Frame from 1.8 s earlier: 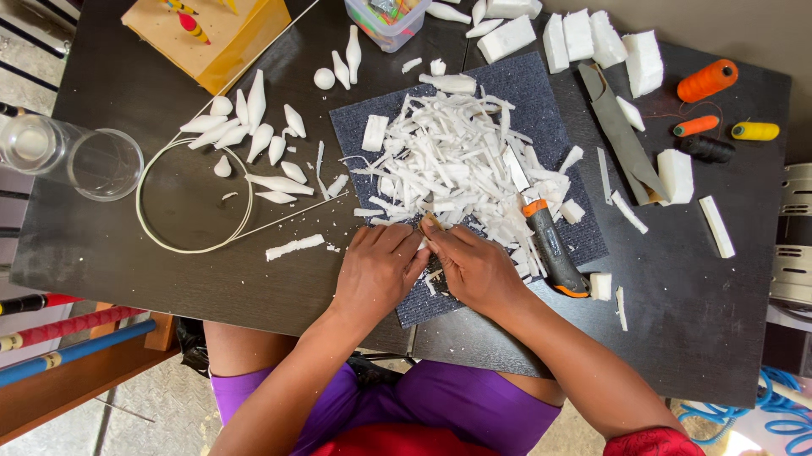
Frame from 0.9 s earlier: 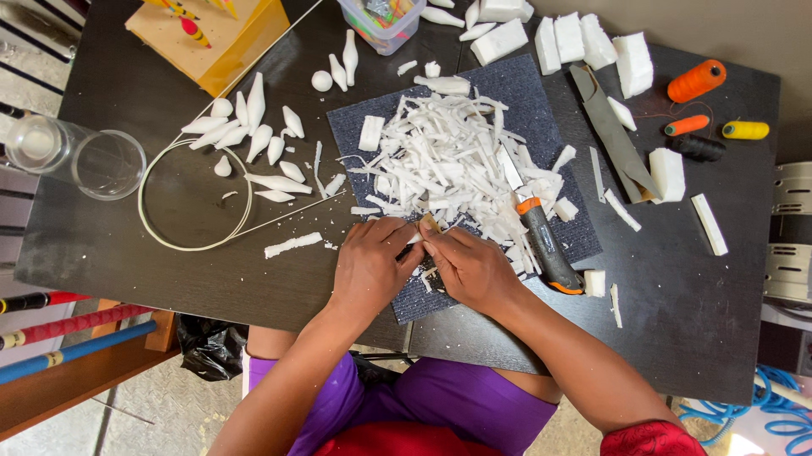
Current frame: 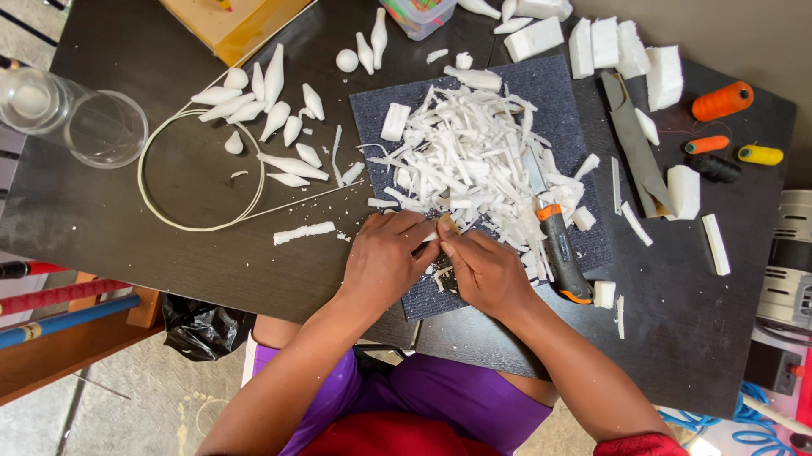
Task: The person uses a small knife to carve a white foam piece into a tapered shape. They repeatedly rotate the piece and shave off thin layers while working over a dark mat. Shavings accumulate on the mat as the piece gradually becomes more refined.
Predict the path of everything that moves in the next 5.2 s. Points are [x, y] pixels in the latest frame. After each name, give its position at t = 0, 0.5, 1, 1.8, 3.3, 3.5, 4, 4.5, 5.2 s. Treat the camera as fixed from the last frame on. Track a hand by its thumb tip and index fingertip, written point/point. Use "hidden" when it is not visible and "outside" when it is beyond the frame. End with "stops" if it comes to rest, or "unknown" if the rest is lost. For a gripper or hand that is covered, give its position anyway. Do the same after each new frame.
small folded sandpaper piece: [448, 223] [444, 216] [447, 227] [462, 213] [445, 222] [443, 214] [443, 223] stops
right hand: [447, 246]/[434, 233] [449, 239]/[433, 226] [447, 249]/[436, 246] [484, 226]/[470, 206] [449, 244]/[435, 240] [442, 232]/[430, 224] [447, 246]/[434, 235] [448, 242]/[436, 227] [448, 243]/[436, 236]

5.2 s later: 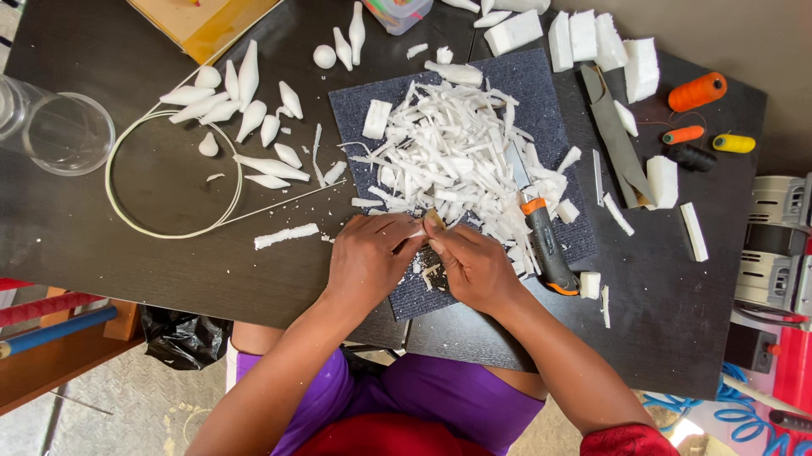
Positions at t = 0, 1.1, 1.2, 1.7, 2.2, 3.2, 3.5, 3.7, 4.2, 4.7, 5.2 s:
tapered white foam piece: [416, 233] [436, 235] [435, 234] [444, 229] [446, 229] [417, 229] stops
small folded sandpaper piece: [434, 219] [449, 200] [451, 200] [458, 194] [459, 193] [452, 211] [441, 213] [434, 213] stops
left hand: [423, 235]/[424, 227] [434, 242]/[436, 224] [433, 240]/[430, 219] [422, 237]/[424, 220] [441, 249]/[433, 221] [417, 238]/[413, 223] stops
right hand: [437, 242]/[425, 236] [450, 240]/[456, 200] [450, 240]/[457, 199] [461, 230]/[470, 194] [465, 231]/[472, 194] [466, 233]/[454, 211] [449, 243]/[439, 213] [440, 239]/[429, 220] [437, 237]/[428, 224] [446, 236]/[432, 226] [445, 237]/[424, 217]

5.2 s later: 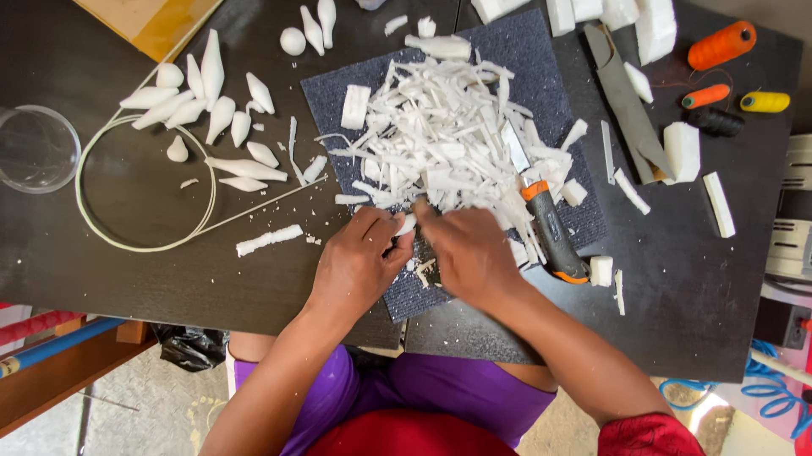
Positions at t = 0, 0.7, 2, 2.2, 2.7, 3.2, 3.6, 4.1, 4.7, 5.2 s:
small folded sandpaper piece: [420, 203] [443, 190] [426, 216] [422, 217] [421, 221] [425, 212] [420, 216] [418, 218] [422, 215] [419, 223]
right hand: [435, 229]/[410, 209] [446, 220]/[439, 180] [436, 234]/[423, 221] [431, 240]/[418, 228] [432, 239]/[416, 229] [438, 231]/[423, 228] [438, 236]/[413, 237] [437, 235]/[419, 242] [446, 235]/[428, 244] [435, 245]/[419, 243]

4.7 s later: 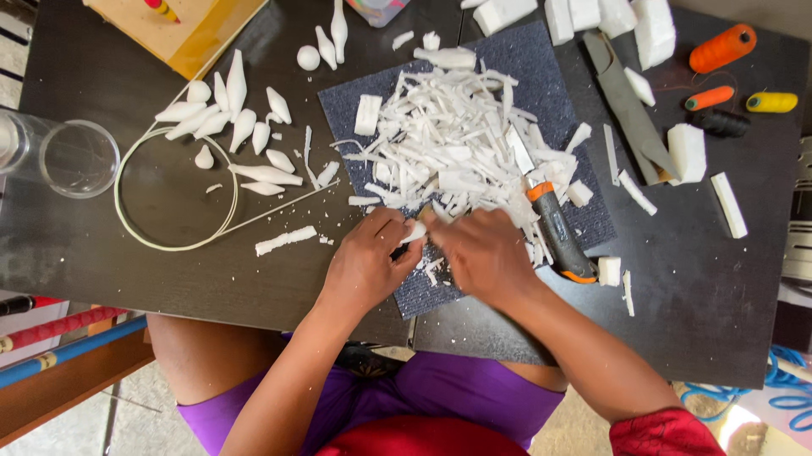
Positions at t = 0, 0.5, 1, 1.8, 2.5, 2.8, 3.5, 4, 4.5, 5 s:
tapered white foam piece: [414, 232] [409, 230] [420, 221] [418, 220] [415, 227] [414, 228] [383, 209] [428, 204] [450, 210] [448, 215]
small folded sandpaper piece: [428, 214] [425, 221] [446, 201] [443, 204] [424, 217] [425, 215] [449, 201] [477, 201] [475, 206] [470, 208]
left hand: [417, 233]/[408, 235] [416, 231]/[410, 229] [412, 232]/[414, 215] [418, 229]/[411, 209] [419, 236]/[414, 219] [418, 236]/[413, 220] [375, 226]/[386, 202] [418, 216]/[421, 193] [451, 227]/[439, 199] [450, 236]/[435, 210]
right hand: [450, 232]/[433, 241] [440, 242]/[425, 240] [464, 216]/[452, 195] [455, 219]/[446, 199] [435, 240]/[423, 230] [435, 235]/[421, 225] [468, 221]/[457, 199] [495, 233]/[487, 206] [484, 237]/[476, 216] [481, 239]/[472, 216]

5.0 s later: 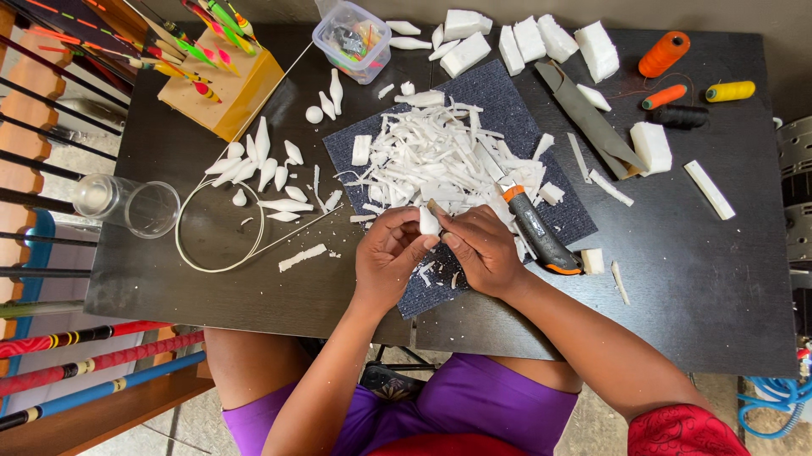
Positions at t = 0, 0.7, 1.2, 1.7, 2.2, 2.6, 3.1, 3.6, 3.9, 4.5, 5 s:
tapered white foam piece: [428, 222] [416, 219] [406, 235] [400, 239] [397, 243] [397, 241] [399, 241] [405, 236] stops
small folded sandpaper piece: [435, 208] [433, 207] [419, 210] [404, 226] [399, 226] [402, 227] [409, 223] [422, 213] [408, 227] [409, 223] [413, 212]
left hand: [431, 239]/[416, 219] [416, 237]/[404, 216] [406, 244]/[398, 235] [406, 244]/[395, 234] [401, 242]/[393, 236] [401, 243]/[394, 232] [400, 247]/[393, 232] [406, 246]/[396, 230] [411, 247]/[398, 234] [410, 245]/[398, 232] [412, 246]/[397, 227]
right hand: [448, 233]/[437, 214] [449, 229]/[437, 206] [435, 232]/[419, 213] [418, 244]/[405, 237] [424, 242]/[404, 239] [428, 243]/[405, 239] [432, 236]/[409, 229] [434, 231]/[420, 213] [419, 244]/[408, 236] [424, 240]/[411, 236] [428, 226]/[412, 212]

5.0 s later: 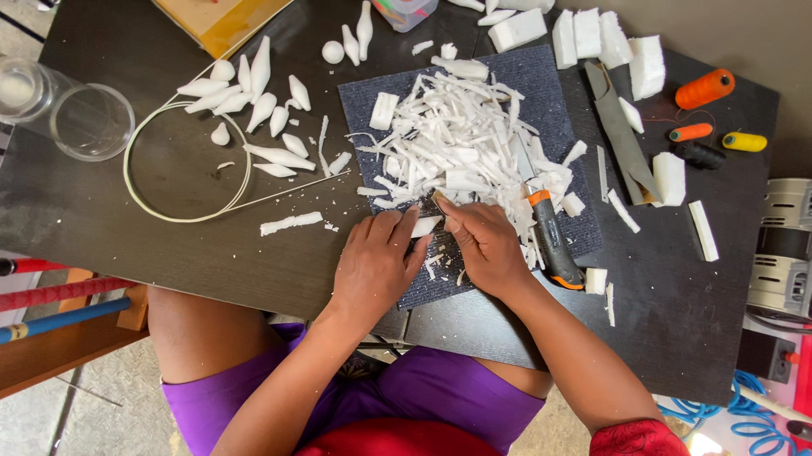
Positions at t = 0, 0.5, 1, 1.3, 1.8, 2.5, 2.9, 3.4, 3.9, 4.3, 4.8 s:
tapered white foam piece: [425, 227] [424, 223] [416, 226] [413, 227] [410, 228] [415, 227] [413, 224] [415, 222] [397, 210] [423, 199] [435, 216]
small folded sandpaper piece: [439, 200] [443, 198] [427, 209] [424, 208] [419, 217] [426, 210] [426, 210] [428, 208] [444, 201] stops
left hand: [427, 237]/[415, 212] [420, 234]/[419, 217] [418, 233]/[409, 220] [417, 233]/[410, 221] [414, 232]/[409, 222] [416, 233]/[410, 218] [413, 232]/[410, 222] [414, 231]/[409, 218] [399, 219]/[394, 195] [416, 214]/[417, 184] [452, 241]/[417, 201]
right hand: [452, 219]/[438, 199] [456, 220]/[443, 197] [438, 233]/[426, 217] [442, 232]/[422, 220] [442, 237]/[416, 227] [449, 232]/[422, 222] [447, 231]/[424, 224] [453, 230]/[424, 218] [457, 220]/[446, 198] stops

